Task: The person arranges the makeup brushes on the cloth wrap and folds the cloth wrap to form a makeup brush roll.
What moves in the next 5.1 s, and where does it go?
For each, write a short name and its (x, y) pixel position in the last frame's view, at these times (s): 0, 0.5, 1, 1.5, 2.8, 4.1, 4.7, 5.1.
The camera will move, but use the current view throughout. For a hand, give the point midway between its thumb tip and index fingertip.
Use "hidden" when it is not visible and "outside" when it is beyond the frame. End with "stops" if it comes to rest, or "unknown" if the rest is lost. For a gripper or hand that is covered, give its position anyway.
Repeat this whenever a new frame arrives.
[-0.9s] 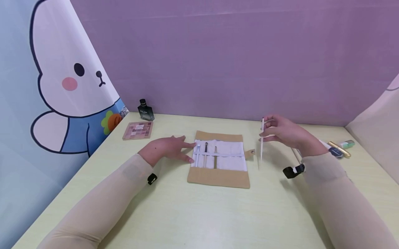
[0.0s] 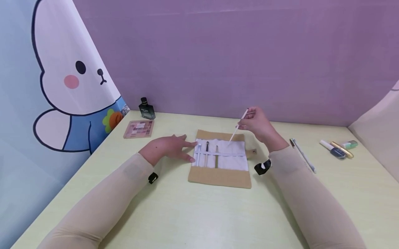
white makeup brush: (238, 128) (234, 134) (230, 141) (227, 149) (226, 156) stops
right hand: (240, 119) (236, 123) (231, 130) (226, 135) (224, 146) (235, 128) (256, 128) (272, 129)

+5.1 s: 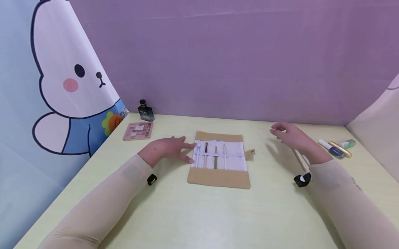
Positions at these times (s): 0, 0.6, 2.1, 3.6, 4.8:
beige makeup brush with dark tip: (298, 158) (297, 155) (294, 155) (266, 147) (238, 133)
right hand: (270, 129) (287, 136) (285, 146) (265, 132) (241, 122)

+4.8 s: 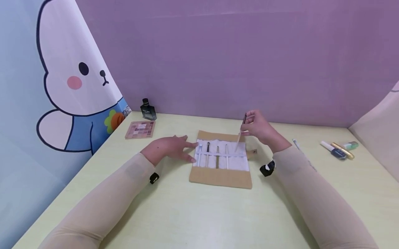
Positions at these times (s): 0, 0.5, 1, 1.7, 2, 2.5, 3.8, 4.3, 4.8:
beige makeup brush with dark tip: (241, 133) (238, 138) (236, 145) (235, 152) (236, 155) (236, 158) stops
right hand: (243, 123) (238, 127) (233, 133) (232, 141) (232, 143) (233, 148) (245, 133) (268, 125) (289, 131)

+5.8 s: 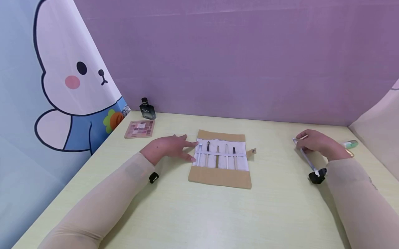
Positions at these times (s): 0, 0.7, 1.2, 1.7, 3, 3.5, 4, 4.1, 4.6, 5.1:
light blue makeup brush: (305, 156) (297, 155) (287, 150) (271, 141) (246, 132) (244, 137) (241, 142) (241, 142) (241, 146) (241, 151)
right hand: (297, 144) (291, 141) (282, 134) (268, 128) (249, 120) (245, 126) (240, 129) (239, 129) (238, 132) (238, 138)

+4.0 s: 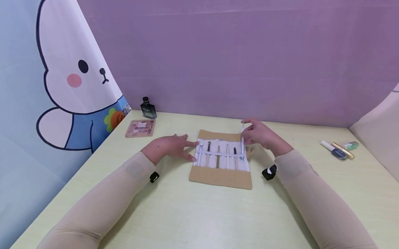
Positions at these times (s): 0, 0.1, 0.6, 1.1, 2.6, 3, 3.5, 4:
light blue makeup brush: (243, 142) (242, 142) (241, 146) (241, 151) (240, 157) stops
right hand: (241, 129) (240, 130) (239, 132) (239, 138) (239, 145) (238, 138) (235, 135) (225, 142)

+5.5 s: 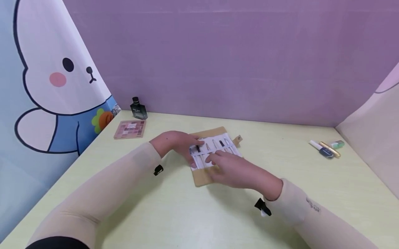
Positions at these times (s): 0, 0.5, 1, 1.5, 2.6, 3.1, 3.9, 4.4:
tan cloth wrap with white lining: (216, 154) (217, 153) (217, 153) (215, 153) (211, 159) (211, 162) (211, 157) (211, 155)
left hand: (199, 154) (199, 155) (197, 157) (191, 163) (188, 174) (187, 180) (186, 168) (187, 157)
right hand: (207, 170) (205, 182) (201, 182) (214, 186) (237, 182) (239, 178) (237, 170) (236, 161)

